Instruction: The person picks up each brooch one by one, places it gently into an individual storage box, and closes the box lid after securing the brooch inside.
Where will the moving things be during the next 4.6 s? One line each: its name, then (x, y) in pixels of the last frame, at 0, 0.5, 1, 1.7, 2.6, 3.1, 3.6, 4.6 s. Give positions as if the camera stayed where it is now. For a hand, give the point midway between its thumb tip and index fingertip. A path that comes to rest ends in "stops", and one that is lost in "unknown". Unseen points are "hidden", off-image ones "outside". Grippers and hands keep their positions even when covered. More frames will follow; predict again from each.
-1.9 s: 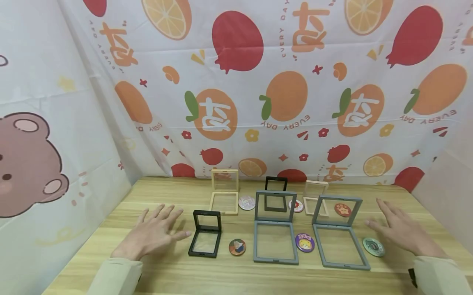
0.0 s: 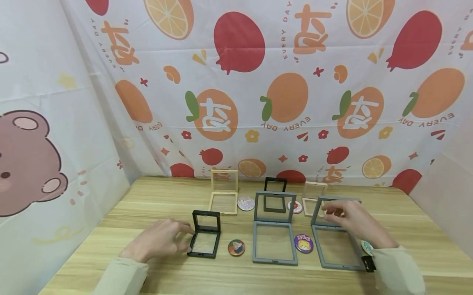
right hand: (310, 216) (296, 216) (283, 214) (268, 219) (253, 219) (244, 217) (241, 218) (230, 231)

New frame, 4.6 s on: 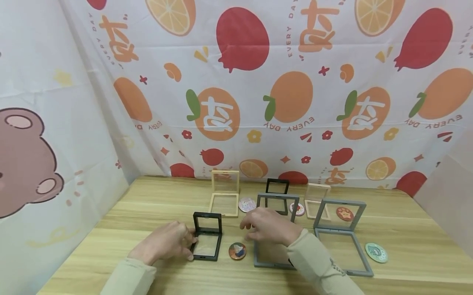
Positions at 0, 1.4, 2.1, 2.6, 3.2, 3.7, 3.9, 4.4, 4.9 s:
orange and navy round brooch: (237, 251) (237, 251) (236, 251) (233, 249) (228, 246) (223, 246) (222, 247) (218, 248) (216, 248)
right hand: (232, 235) (222, 255) (225, 256) (222, 252) (216, 250) (211, 251) (210, 251) (206, 253) (200, 252)

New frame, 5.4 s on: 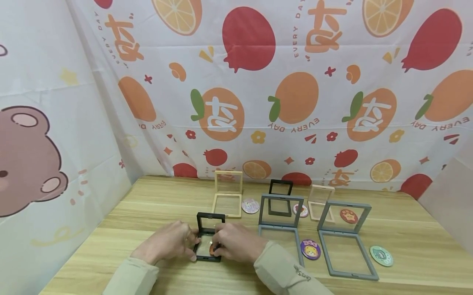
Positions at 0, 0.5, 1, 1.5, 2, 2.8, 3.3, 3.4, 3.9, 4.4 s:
left hand: (184, 256) (184, 257) (184, 256) (184, 256) (184, 257) (181, 234) (178, 223) (178, 221) (181, 214) (188, 213)
right hand: (199, 254) (198, 255) (198, 253) (198, 253) (203, 253) (215, 244) (217, 237) (217, 235) (215, 225) (210, 217)

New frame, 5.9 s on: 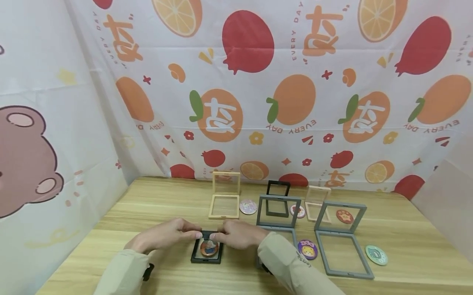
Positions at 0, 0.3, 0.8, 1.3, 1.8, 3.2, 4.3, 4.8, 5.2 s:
left hand: (190, 236) (189, 238) (190, 239) (189, 243) (188, 247) (185, 258) (191, 250) stops
right hand: (201, 242) (204, 244) (200, 239) (201, 248) (201, 249) (203, 258) stops

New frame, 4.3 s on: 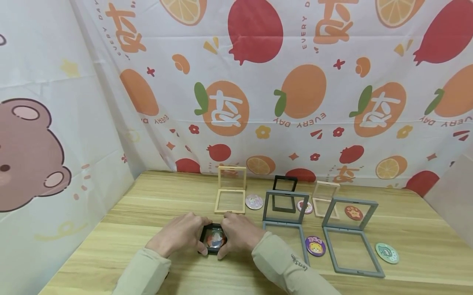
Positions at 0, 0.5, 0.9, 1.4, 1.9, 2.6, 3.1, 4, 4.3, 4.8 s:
left hand: (197, 245) (197, 245) (197, 245) (199, 239) (207, 226) (223, 226) (227, 227) (237, 230) (239, 232) (245, 232)
right hand: (209, 251) (209, 249) (209, 250) (206, 242) (215, 223) (229, 224) (245, 222) (267, 226) (274, 227) (284, 228)

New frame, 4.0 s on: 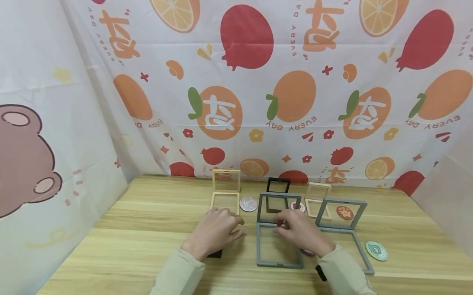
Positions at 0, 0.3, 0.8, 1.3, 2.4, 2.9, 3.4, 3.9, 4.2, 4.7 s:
left hand: (231, 232) (234, 233) (240, 233) (244, 236) (243, 244) (245, 249) (244, 250) (245, 253) (245, 256) (246, 258)
right hand: (261, 227) (268, 228) (277, 229) (286, 232) (291, 237) (293, 242) (292, 247) stops

